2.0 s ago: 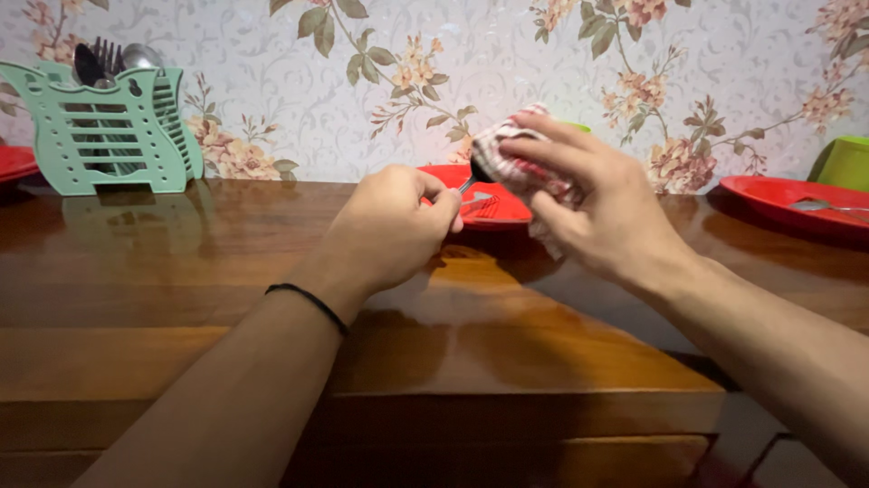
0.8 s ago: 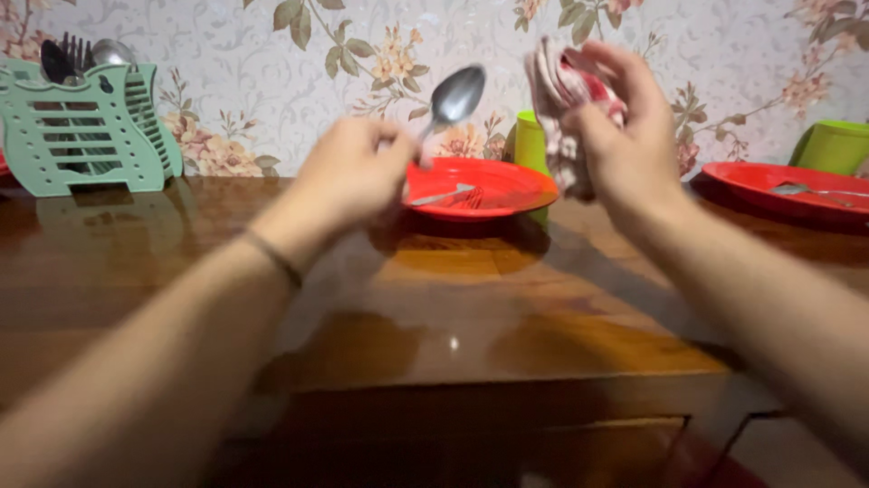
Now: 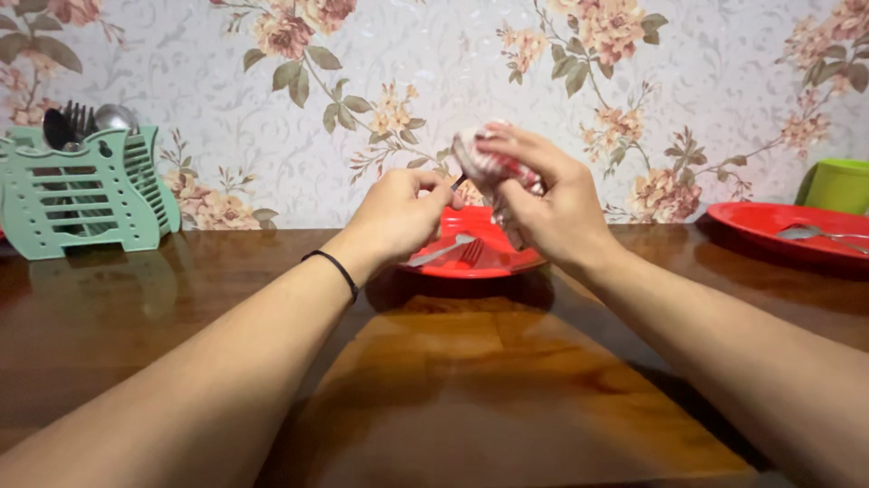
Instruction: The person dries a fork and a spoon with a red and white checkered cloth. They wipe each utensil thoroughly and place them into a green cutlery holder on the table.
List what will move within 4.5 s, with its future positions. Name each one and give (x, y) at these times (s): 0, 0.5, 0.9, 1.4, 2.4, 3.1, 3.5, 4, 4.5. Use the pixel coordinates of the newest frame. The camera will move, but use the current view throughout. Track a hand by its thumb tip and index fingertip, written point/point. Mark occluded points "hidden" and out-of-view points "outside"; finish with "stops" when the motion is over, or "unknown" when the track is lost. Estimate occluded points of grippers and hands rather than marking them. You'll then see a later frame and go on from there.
metal spoon: (458, 183) (457, 176) (465, 167) (473, 170) hidden (439, 233) stops
red and white checkered cloth: (494, 171) (559, 166) (540, 184) (547, 183) (476, 215) (476, 223) (492, 198) (474, 225) (487, 203)
left hand: (448, 189)/(455, 209) (443, 188)/(450, 208) (455, 181)/(456, 209) (464, 182)/(458, 218) (438, 236)/(439, 242) (431, 242)/(426, 249) (434, 243)/(427, 257) (436, 241)/(432, 246) (430, 237)/(425, 244)
right hand: (508, 184)/(482, 144) (572, 159)/(565, 120) (548, 165)/(515, 168) (555, 155)/(519, 156) (500, 232)/(457, 190) (500, 247)/(457, 209) (509, 226)/(471, 189) (504, 250)/(456, 224) (502, 221)/(472, 184)

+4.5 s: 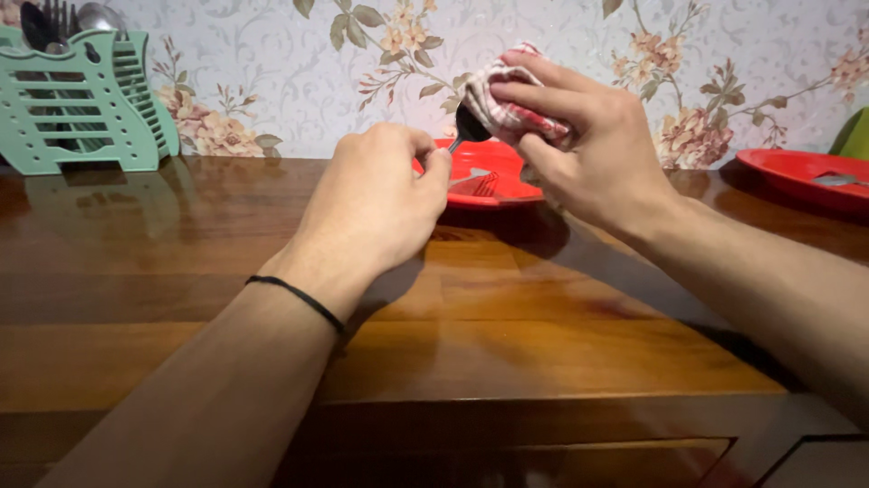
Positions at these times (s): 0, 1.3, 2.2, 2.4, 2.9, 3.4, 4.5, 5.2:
metal spoon: (455, 144) (455, 136) (480, 116) (485, 112) (478, 127) (462, 138) (433, 71) (424, 93)
red and white checkered cloth: (513, 113) (503, 111) (535, 112) (531, 100) (550, 106) (516, 129) (483, 81) (489, 88)
left hand: (441, 154)/(434, 165) (443, 147)/(446, 164) (485, 109)/(477, 124) (479, 111)/(474, 121) (458, 128)/(455, 140) (455, 135)/(447, 146) (445, 73)/(432, 99) (444, 76)/(439, 92)
right hand: (531, 138)/(497, 87) (544, 147)/(497, 75) (559, 134)/(517, 67) (558, 120)/(523, 54) (563, 122)/(537, 49) (535, 151)/(501, 70) (506, 103)/(467, 41) (519, 105)/(479, 59)

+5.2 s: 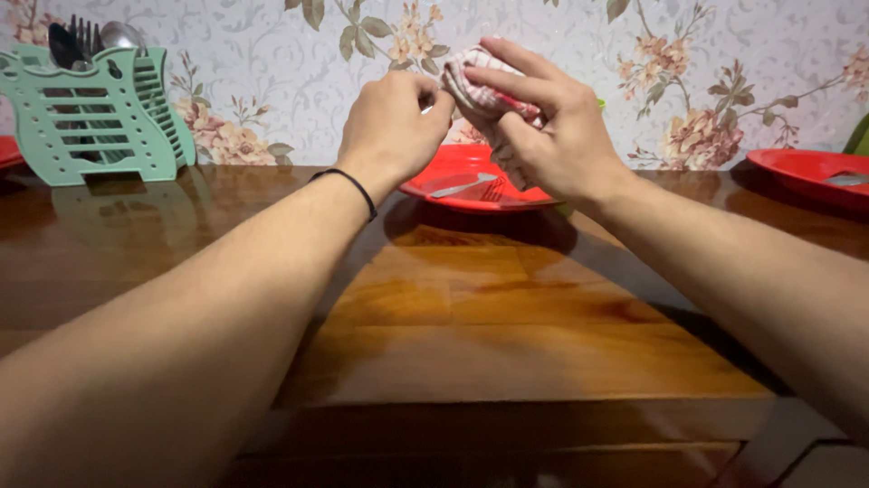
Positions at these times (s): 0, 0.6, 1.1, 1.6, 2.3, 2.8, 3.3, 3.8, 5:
metal spoon: (429, 108) (462, 110) (464, 108) (467, 108) (470, 108) (469, 102) (463, 105) (456, 107) hidden
red and white checkered cloth: (489, 103) (502, 106) (497, 104) (490, 105) (518, 99) (521, 97) (493, 107) stops
left hand: (447, 93)/(443, 107) (459, 110)/(445, 119) (456, 107)/(448, 114) (458, 105)/(448, 115) (462, 111)/(452, 128) (458, 110)/(446, 121) (454, 108)/(446, 113) (450, 102)/(443, 114) (449, 113)/(445, 121)
right hand: (517, 117)/(479, 77) (520, 108)/(493, 65) (521, 111)/(488, 69) (530, 116)/(489, 82) (540, 102)/(510, 65) (537, 98)/(511, 53) (523, 113)/(489, 68) (522, 110)/(488, 60) (519, 114)/(478, 69)

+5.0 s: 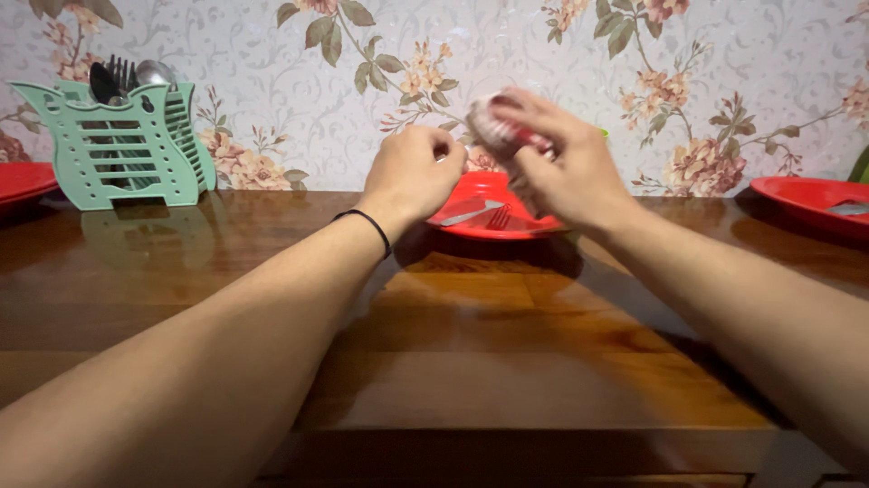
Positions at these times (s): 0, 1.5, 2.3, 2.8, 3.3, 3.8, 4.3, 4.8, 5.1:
metal spoon: hidden (473, 127) (488, 145) (489, 147) (491, 149) (496, 148) (493, 153) (482, 142) (479, 129)
red and white checkered cloth: (505, 138) (552, 119) (533, 136) (520, 154) (532, 136) (540, 132) (529, 145) (533, 134) (554, 123)
left hand: (464, 147)/(460, 154) (463, 145)/(463, 141) (473, 147)/(467, 158) (480, 152)/(471, 160) (478, 154)/(470, 160) (477, 148)/(474, 154) (482, 155)/(480, 166) (469, 149)/(478, 161) (472, 142)/(476, 147)
right hand: (530, 150)/(492, 109) (573, 128)/(559, 84) (556, 144)/(526, 114) (538, 163)/(504, 131) (556, 154)/(529, 116) (556, 144)/(534, 104) (550, 155)/(522, 117) (552, 139)/(528, 98) (571, 123)/(572, 68)

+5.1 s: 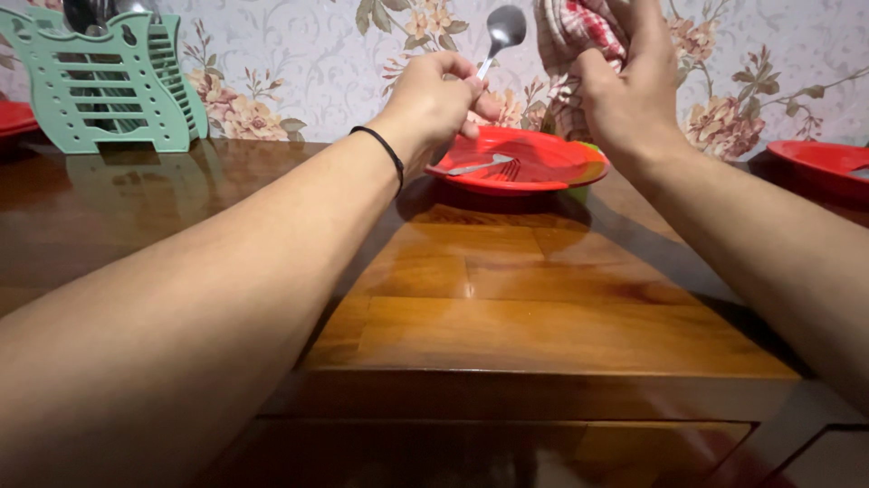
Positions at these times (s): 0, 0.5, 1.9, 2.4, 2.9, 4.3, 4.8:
metal spoon: (487, 64) (491, 71) (505, 81) (504, 79) (504, 77) (516, 69) (522, 62)
red and white checkered cloth: (573, 54) (548, 70) (553, 70) (524, 80) (554, 63) (575, 58) (587, 59)
left hand: (479, 79)/(484, 86) (478, 80)/(476, 97) (488, 84)/(478, 96) (493, 84)/(476, 97) (491, 79)/(478, 88) (505, 70)/(491, 75) (514, 68)/(492, 80)
right hand: (592, 55)/outside (568, 76)/(539, 25) (578, 75)/(550, 29) (560, 87)/(520, 52) (573, 60)/(546, 15) (590, 52)/(568, 15) (606, 47)/(584, 33)

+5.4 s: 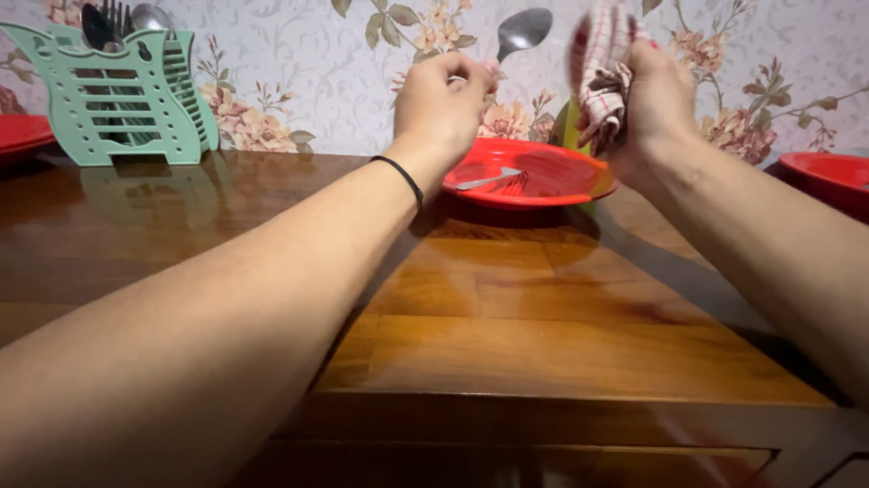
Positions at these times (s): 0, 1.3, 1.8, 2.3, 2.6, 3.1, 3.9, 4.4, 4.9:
metal spoon: (498, 58) hidden hidden (515, 93) (517, 95) (521, 97) (512, 83) (519, 89) (527, 95)
red and white checkered cloth: (603, 76) (540, 89) (537, 89) (561, 80) (550, 84) (569, 85) (563, 72) (540, 93) (567, 82)
left hand: (499, 63)/(495, 90) (497, 89)/(488, 108) (495, 89)/(488, 95) (499, 99)/(490, 98) (504, 99)/(491, 94) (507, 99)/(493, 92) (498, 90)/(487, 99) (509, 100)/(500, 100) (515, 100)/(504, 105)
right hand: (631, 48)/(613, 37) (572, 98)/(537, 60) (568, 95)/(525, 63) (586, 84)/(560, 47) (580, 82)/(550, 50) (590, 83)/(568, 50) (583, 76)/(562, 36) (572, 88)/(537, 62) (592, 80)/(564, 46)

